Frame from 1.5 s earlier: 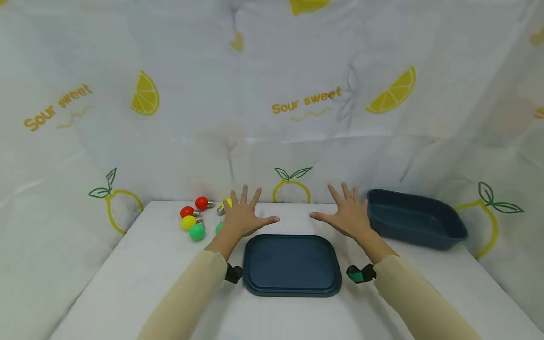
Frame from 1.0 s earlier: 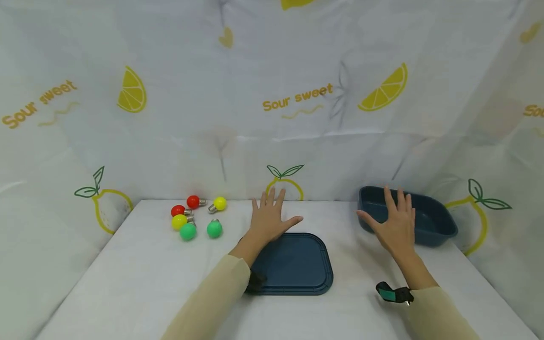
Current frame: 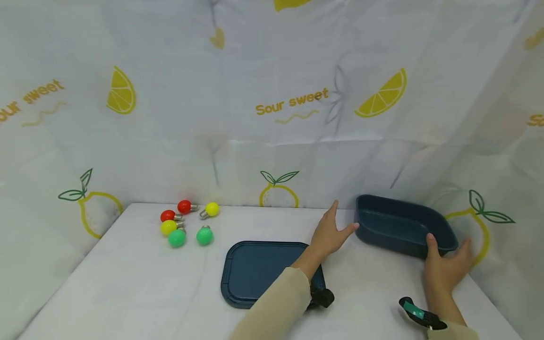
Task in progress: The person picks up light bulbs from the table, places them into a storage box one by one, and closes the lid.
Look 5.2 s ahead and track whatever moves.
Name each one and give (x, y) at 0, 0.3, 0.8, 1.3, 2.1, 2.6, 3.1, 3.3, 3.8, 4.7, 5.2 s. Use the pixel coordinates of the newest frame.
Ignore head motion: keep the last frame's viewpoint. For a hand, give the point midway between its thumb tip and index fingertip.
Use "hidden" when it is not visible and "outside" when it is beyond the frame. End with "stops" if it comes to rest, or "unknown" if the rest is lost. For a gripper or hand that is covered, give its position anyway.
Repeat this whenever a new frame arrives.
dark blue storage box: (405, 226) (403, 226) (390, 225) (369, 224) (321, 218) (291, 215) (272, 214) stops
left hand: (354, 212) (364, 216) (361, 218) (341, 218) (295, 215) (264, 215) (245, 218) (246, 226) (243, 223) (226, 221) (219, 226)
right hand: (462, 238) (458, 239) (439, 235) (414, 231) (362, 223) (331, 221) (312, 223) (312, 227) (310, 227) (314, 218) (313, 214)

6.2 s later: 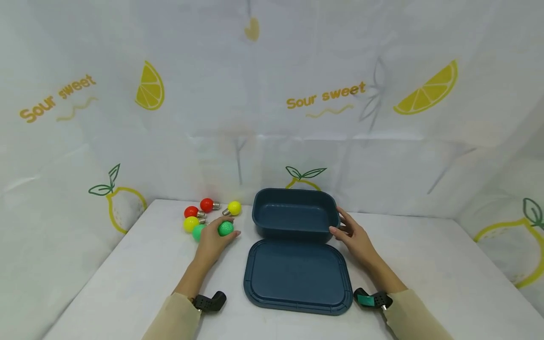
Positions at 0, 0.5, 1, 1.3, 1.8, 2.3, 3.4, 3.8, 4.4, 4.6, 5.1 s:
green light bulb: (225, 229) (233, 215) (260, 207) (269, 209) (267, 208) (273, 211) (276, 211) (277, 212) (279, 214) (282, 214) (290, 212)
left hand: (242, 226) (248, 213) (276, 206) (284, 208) (281, 208) (285, 211) (286, 212) (287, 212) (289, 214) (292, 214) (300, 212)

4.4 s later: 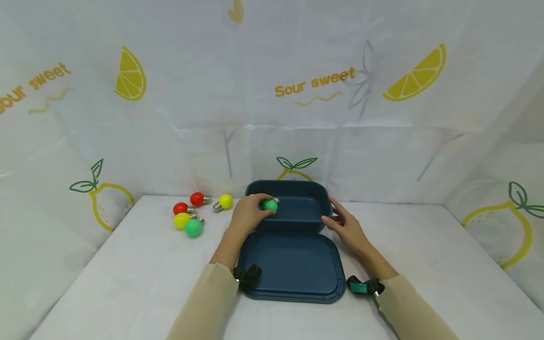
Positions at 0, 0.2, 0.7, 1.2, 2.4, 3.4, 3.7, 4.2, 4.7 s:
green light bulb: (270, 206) (274, 206) (282, 204) stops
left hand: (281, 206) (284, 206) (292, 204) (292, 204) (248, 221) (224, 223) (216, 221) stops

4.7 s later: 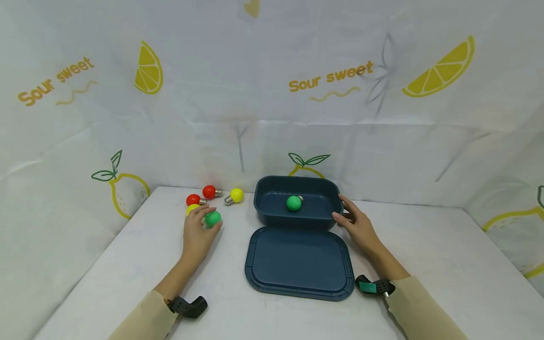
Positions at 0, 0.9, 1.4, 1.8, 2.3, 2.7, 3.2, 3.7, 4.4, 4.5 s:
green light bulb: (212, 219) (219, 221) (219, 222) (222, 220) (227, 211) (245, 198) (263, 191) (274, 190) (280, 192) (281, 193)
left hand: (224, 217) (228, 220) (230, 221) (232, 219) (237, 211) (254, 199) (274, 191) (286, 189) (291, 193) (291, 193)

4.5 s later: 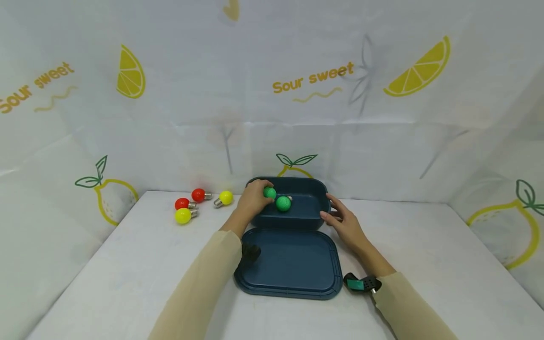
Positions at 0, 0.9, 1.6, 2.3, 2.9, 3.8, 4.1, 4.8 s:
left hand: (280, 194) (281, 197) (282, 199) (280, 193) (264, 183) (237, 193) stops

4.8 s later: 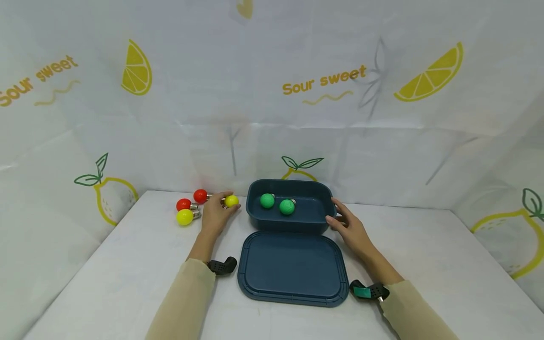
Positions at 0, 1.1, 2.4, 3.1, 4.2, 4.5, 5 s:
yellow light bulb: (231, 201) (236, 188) (257, 191) (272, 199) (279, 191) (278, 192) (278, 198)
left hand: (241, 198) (247, 185) (268, 189) (283, 198) (291, 189) (290, 192) (289, 197)

